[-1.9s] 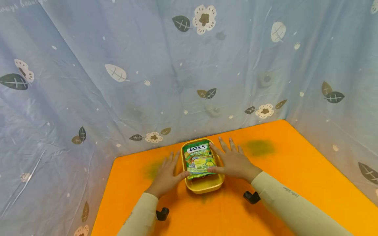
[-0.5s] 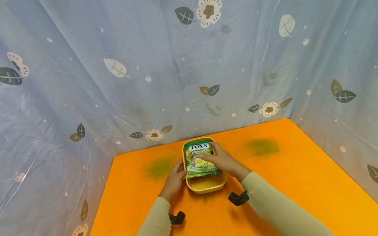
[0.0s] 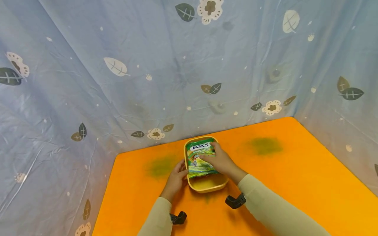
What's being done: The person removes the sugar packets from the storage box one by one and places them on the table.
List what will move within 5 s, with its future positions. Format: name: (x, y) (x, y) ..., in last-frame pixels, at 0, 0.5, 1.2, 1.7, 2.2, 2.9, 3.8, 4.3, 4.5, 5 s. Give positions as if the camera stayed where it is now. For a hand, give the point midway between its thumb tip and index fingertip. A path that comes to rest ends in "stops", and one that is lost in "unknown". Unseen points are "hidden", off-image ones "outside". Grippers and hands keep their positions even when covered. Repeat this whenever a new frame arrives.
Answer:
green Fox's candy packet: (202, 158) (202, 158) (203, 157) (207, 153) (218, 148) (236, 147) (245, 156) stops
right hand: (207, 149) (207, 149) (208, 149) (212, 145) (225, 140) (243, 139) (250, 148) (252, 151) (254, 151) (266, 148)

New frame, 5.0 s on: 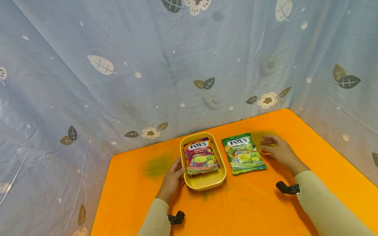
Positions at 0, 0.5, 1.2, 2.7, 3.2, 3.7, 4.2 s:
right hand: (263, 142) (263, 139) (254, 132) (217, 143) (203, 147) stops

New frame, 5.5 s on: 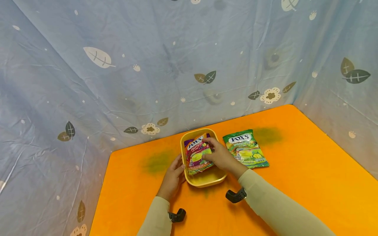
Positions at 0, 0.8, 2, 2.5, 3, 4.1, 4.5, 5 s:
red-orange Fox's Fruits candy packet: (200, 154) (200, 152) (200, 146) (206, 143) (218, 141) (249, 142) (261, 142) (271, 143)
right hand: (203, 148) (204, 146) (207, 141) (214, 138) (228, 136) (260, 136) (272, 137) (283, 138)

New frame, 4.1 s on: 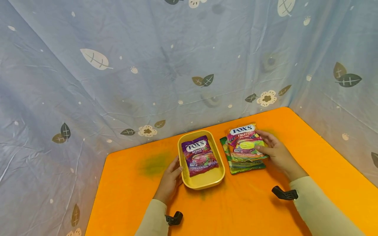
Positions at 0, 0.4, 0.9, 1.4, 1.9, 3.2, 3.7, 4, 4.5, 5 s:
red-orange Fox's Fruits candy packet: (246, 144) (257, 144) (267, 144) (272, 146) (274, 147) stops
right hand: (257, 138) (268, 139) (279, 140) (283, 141) (283, 140) (293, 132) (279, 129) (270, 129) (253, 130) (241, 134)

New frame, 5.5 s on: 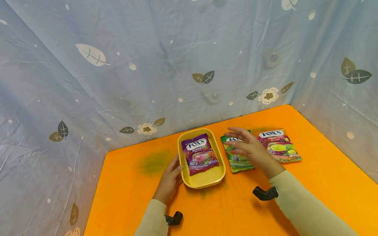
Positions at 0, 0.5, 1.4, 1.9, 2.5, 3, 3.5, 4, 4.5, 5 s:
right hand: (230, 135) (222, 139) (203, 145) (202, 149) (200, 151) (199, 150) (200, 151) (198, 153) (199, 152) (201, 150)

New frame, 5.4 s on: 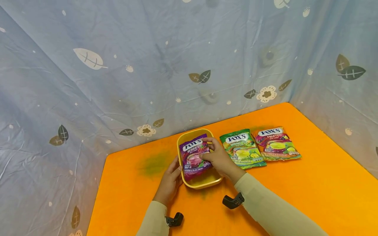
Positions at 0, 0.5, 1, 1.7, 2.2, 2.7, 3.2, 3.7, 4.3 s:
purple Fox's Berries candy packet: (196, 157) (195, 156) (196, 154) (211, 148) (233, 146) (247, 152) (255, 168) (257, 182) (258, 188)
right hand: (202, 147) (203, 146) (204, 145) (223, 139) (244, 137) (257, 145) (266, 160) (269, 174) (269, 181)

